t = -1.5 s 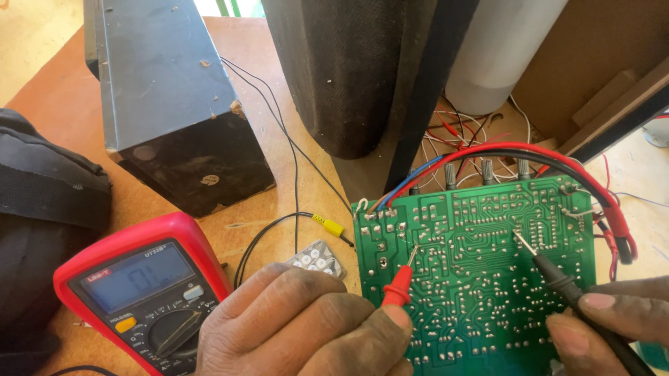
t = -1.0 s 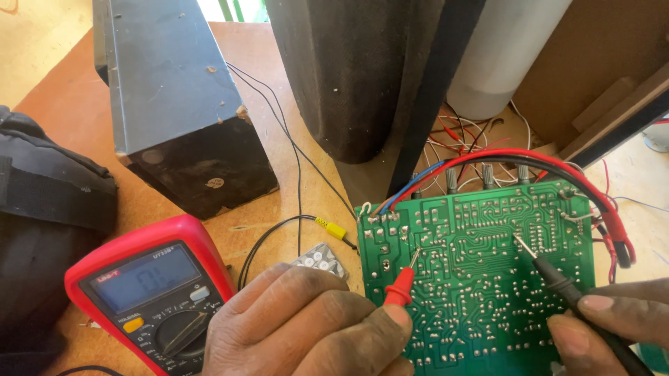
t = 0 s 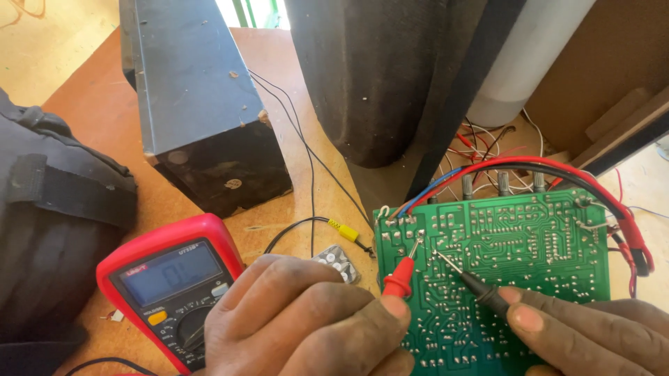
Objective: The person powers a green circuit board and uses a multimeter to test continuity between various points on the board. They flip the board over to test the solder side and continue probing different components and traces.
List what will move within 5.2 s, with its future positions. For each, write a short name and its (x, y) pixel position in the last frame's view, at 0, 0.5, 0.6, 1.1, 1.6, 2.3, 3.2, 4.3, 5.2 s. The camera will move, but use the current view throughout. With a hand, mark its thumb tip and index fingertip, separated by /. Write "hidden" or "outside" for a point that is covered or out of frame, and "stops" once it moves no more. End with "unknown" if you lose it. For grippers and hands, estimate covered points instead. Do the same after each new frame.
red multimeter probe: (399, 279) (403, 281) (403, 282) (413, 293) (415, 292) (404, 282) (403, 281) (406, 285) (417, 320)
black multimeter probe: (491, 299) (495, 297) (495, 298) (505, 297) (498, 298) (495, 297) (492, 298) (491, 300) (628, 242)
left hand: (429, 325)/(400, 315) (423, 332)/(406, 313) (424, 334)/(406, 313) (434, 332)/(406, 330) (436, 345)/(414, 331) (425, 323)/(405, 315) (428, 329)/(405, 316) (432, 343)/(409, 315) (434, 343)/(419, 362)
right hand: (529, 375)/(516, 300) (530, 359)/(518, 303) (532, 360)/(519, 303) outside/(533, 303) outside/(529, 306) (532, 359)/(522, 300) (527, 365)/(515, 304) (528, 375)/(513, 305) outside/(645, 214)

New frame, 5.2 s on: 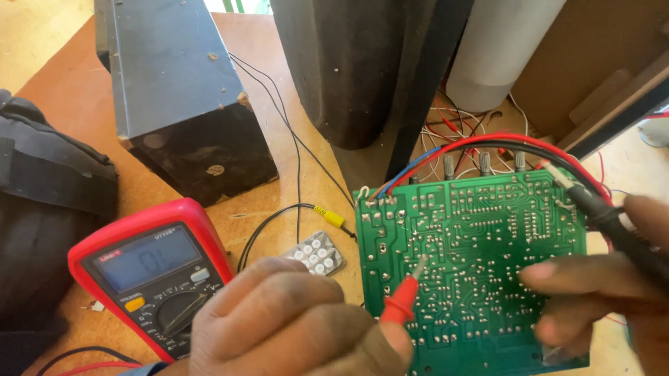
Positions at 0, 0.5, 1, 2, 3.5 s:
red multimeter probe: (400, 302) (414, 373) outside (515, 373) (516, 368)
black multimeter probe: (612, 226) (510, 367) (642, 358) outside (595, 368)
left hand: (417, 324)/(401, 343) (356, 361)/outside outside (500, 371)/outside (499, 368)/outside
right hand: outside/(629, 198) outside/(519, 368) outside/(659, 318) outside/(591, 328) outside/(584, 339)

